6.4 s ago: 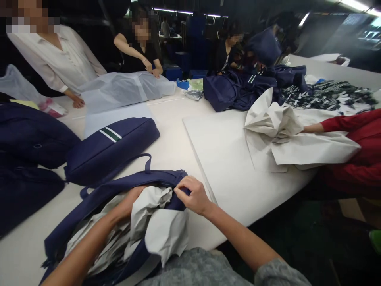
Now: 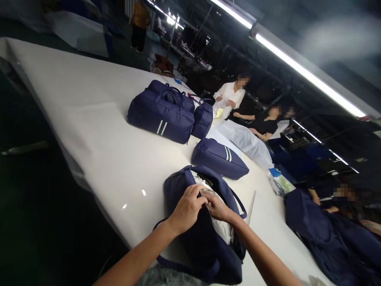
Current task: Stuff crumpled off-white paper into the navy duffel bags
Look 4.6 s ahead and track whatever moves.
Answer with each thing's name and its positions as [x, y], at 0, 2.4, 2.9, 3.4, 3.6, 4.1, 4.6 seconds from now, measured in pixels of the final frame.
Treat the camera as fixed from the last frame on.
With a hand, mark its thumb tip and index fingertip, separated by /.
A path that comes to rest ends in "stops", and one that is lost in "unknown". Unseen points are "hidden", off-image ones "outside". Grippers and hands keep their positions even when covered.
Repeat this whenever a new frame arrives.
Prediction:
navy duffel bag: [202, 222] [199, 219] [225, 230] [209, 224] [210, 225] [215, 226] [216, 229]
crumpled off-white paper: hidden [194, 219] [216, 235] [213, 232] [213, 232] [213, 232] [235, 258]
left hand: [202, 201]/[205, 203] [202, 193]/[207, 180] unknown

